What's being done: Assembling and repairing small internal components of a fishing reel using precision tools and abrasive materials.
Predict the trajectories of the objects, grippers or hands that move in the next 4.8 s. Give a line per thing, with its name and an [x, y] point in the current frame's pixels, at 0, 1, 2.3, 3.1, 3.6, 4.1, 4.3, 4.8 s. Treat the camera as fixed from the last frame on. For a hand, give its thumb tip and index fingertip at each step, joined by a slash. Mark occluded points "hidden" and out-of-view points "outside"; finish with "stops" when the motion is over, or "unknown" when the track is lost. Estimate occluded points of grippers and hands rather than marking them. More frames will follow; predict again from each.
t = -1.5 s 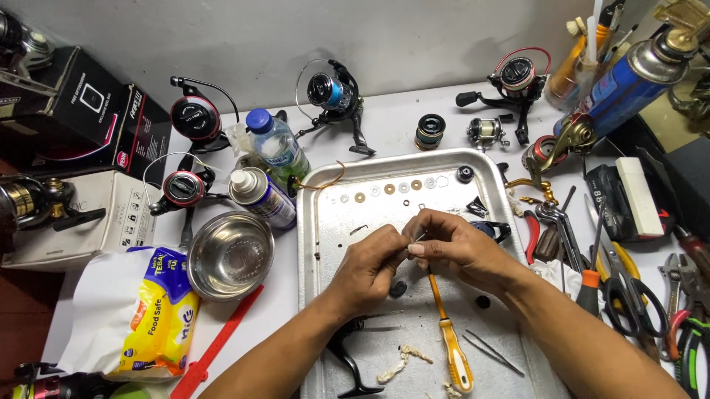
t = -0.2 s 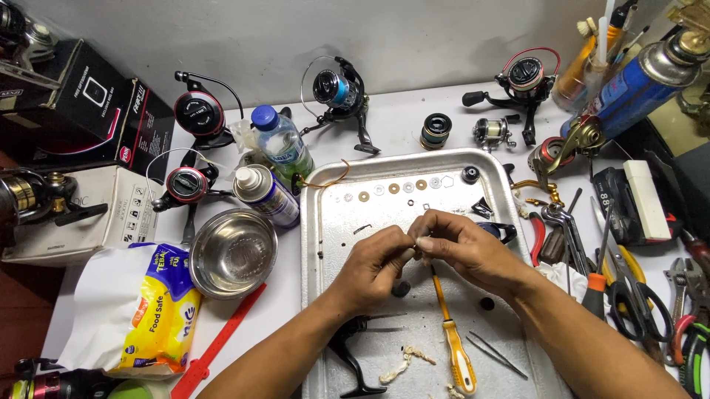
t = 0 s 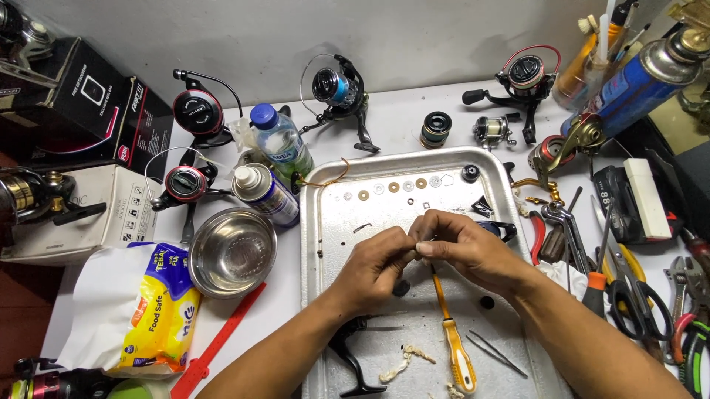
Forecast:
small green sandpaper strip: hidden hidden [412, 246] [423, 215] [425, 219] [427, 230] [427, 223] [415, 241]
thin bent metal wire part: hidden hidden hidden [409, 225] [417, 237] [416, 238] [413, 230] [417, 230]
left hand: [410, 252]/[421, 253] [410, 250]/[417, 256] [403, 242]/[410, 255] [402, 237]/[409, 244] [411, 246]/[418, 248] stops
right hand: [416, 245]/[421, 245] [413, 246]/[422, 249] [414, 239]/[409, 247] [427, 218]/[416, 216] [425, 222]/[416, 223] [426, 227]/[420, 221] [430, 219]/[415, 214] [417, 240]/[416, 232]

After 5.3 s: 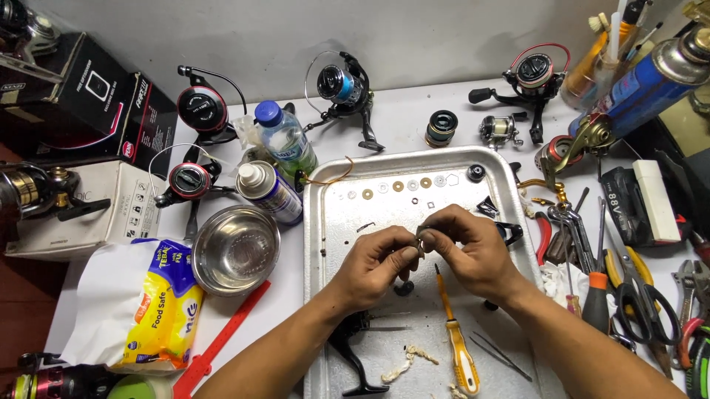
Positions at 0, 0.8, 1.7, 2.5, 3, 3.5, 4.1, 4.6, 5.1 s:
small green sandpaper strip: [420, 238] [420, 233] [415, 243] [413, 241] [416, 237] [426, 232] [431, 230] [424, 220] [409, 222]
thin bent metal wire part: [420, 250] hidden hidden hidden hidden hidden hidden [416, 236] hidden
left hand: [415, 247]/[424, 252] [419, 243]/[422, 248] [423, 251]/[427, 259] [426, 252]/[430, 258] [420, 254]/[424, 262] [419, 253]/[423, 259] [428, 261]/[428, 267] [412, 238]/[413, 249] [416, 242]/[420, 257]
right hand: [422, 230]/[418, 225] [421, 229]/[419, 224] [420, 240]/[421, 235] [415, 248]/[428, 257] [417, 245]/[432, 257] [417, 245]/[436, 255] [421, 238]/[437, 257] [420, 233]/[416, 242] [419, 235]/[423, 241]

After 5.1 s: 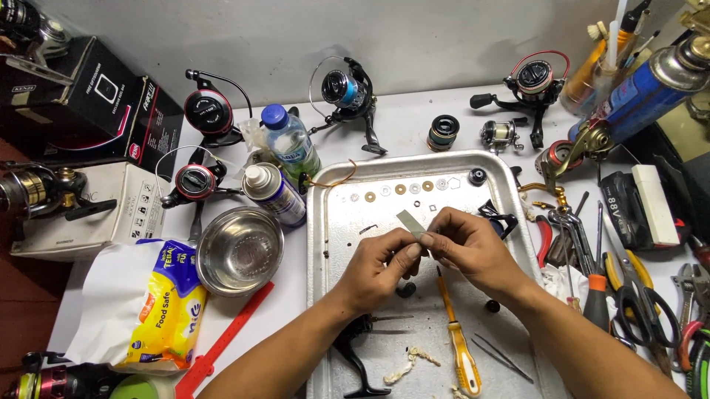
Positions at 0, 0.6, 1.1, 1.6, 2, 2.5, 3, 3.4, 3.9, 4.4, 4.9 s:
small green sandpaper strip: [412, 224] [414, 225] [415, 226] [416, 229] [420, 228] [415, 226] [416, 224] [418, 225] [414, 231] [418, 241] [414, 245]
left hand: [420, 243]/[423, 258] [420, 246]/[422, 258] [422, 249]/[423, 260] [421, 244]/[425, 255] [420, 244]/[425, 255] [426, 249]/[430, 258] [424, 249]/[428, 257] [415, 247]/[419, 261] [415, 248]/[417, 262] [420, 259]/[418, 271] [404, 254]/[399, 266]
right hand: [422, 236]/[426, 243] [422, 235]/[425, 242] [418, 237]/[424, 236] [419, 241]/[423, 238] [414, 240]/[421, 241] [413, 243]/[426, 246] [413, 239]/[422, 246] [422, 238]/[427, 246] [420, 245]/[422, 248] [419, 248]/[422, 257] [418, 256]/[417, 264]

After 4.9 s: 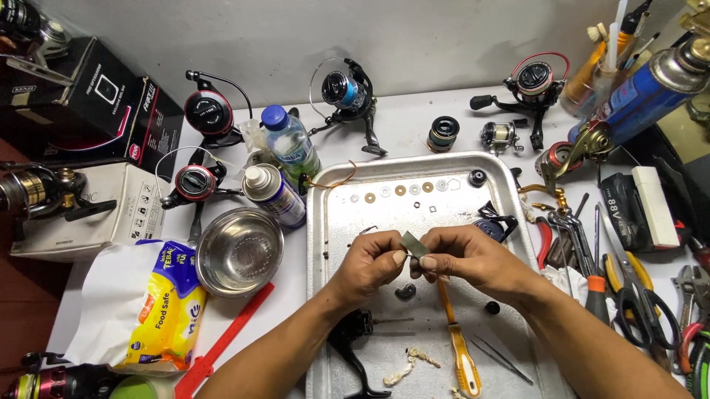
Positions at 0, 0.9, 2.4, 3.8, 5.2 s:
left hand: [404, 255]/[399, 267] [410, 250]/[406, 263] [423, 263]/[415, 277] [414, 249]/[416, 261] [409, 254]/[407, 270]

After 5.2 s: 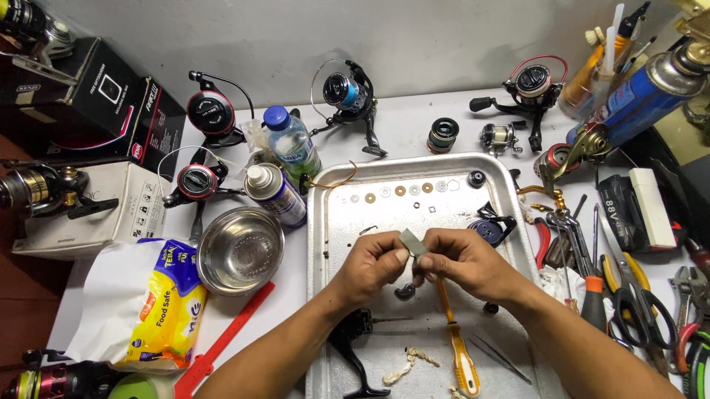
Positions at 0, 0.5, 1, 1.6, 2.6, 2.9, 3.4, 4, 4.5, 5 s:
small green sandpaper strip: [413, 244] [412, 250] [422, 220] [411, 230] [427, 203] [425, 208] [425, 225] [420, 220] [415, 226] [415, 223]
thin bent metal wire part: [413, 264] [409, 270] [405, 247] [407, 250] [407, 238] [408, 238] [412, 243] [412, 236] [411, 241] [423, 250]
left hand: [409, 253]/[407, 269] [410, 254]/[405, 268] [397, 243]/[392, 256] [404, 246]/[404, 261] [398, 243]/[398, 255] [398, 239]/[400, 253] [406, 244]/[402, 257] [404, 237]/[402, 249] [407, 243]/[406, 252] [421, 255]/[419, 260]
right hand: [413, 259]/[418, 273] [414, 270]/[417, 278] [428, 233]/[410, 226] [414, 245]/[414, 259] [429, 223]/[419, 231] [426, 226]/[418, 241] [422, 234]/[421, 253] [425, 229]/[424, 239] [421, 236]/[417, 236] [424, 230]/[427, 243]

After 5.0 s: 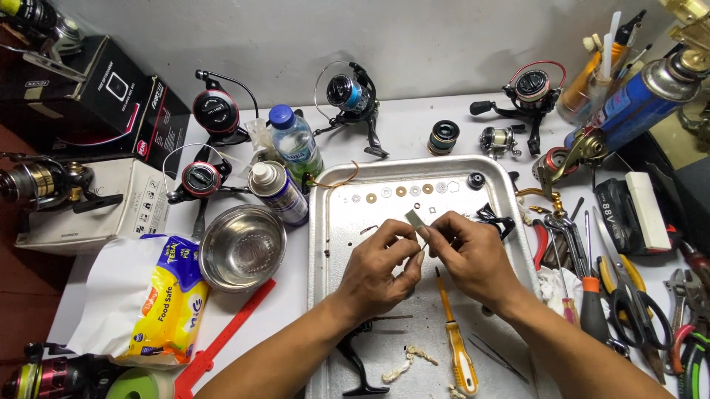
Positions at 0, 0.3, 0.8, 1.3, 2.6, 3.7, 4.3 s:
small green sandpaper strip: [416, 222] [421, 215] [409, 228] [411, 236] [419, 225] [419, 229] [421, 234]
thin bent metal wire part: [424, 248] [412, 230] hidden hidden hidden hidden hidden
left hand: [422, 253]/[419, 258] [401, 232]/[402, 243] [399, 229]/[404, 248] [408, 237]/[405, 257] [411, 238]/[412, 255] stops
right hand: [425, 228]/[428, 241] [427, 227]/[427, 239] [419, 239]/[414, 246] [419, 248]/[419, 256] [421, 234]/[416, 249] [419, 239]/[418, 253] [419, 242]/[421, 257]

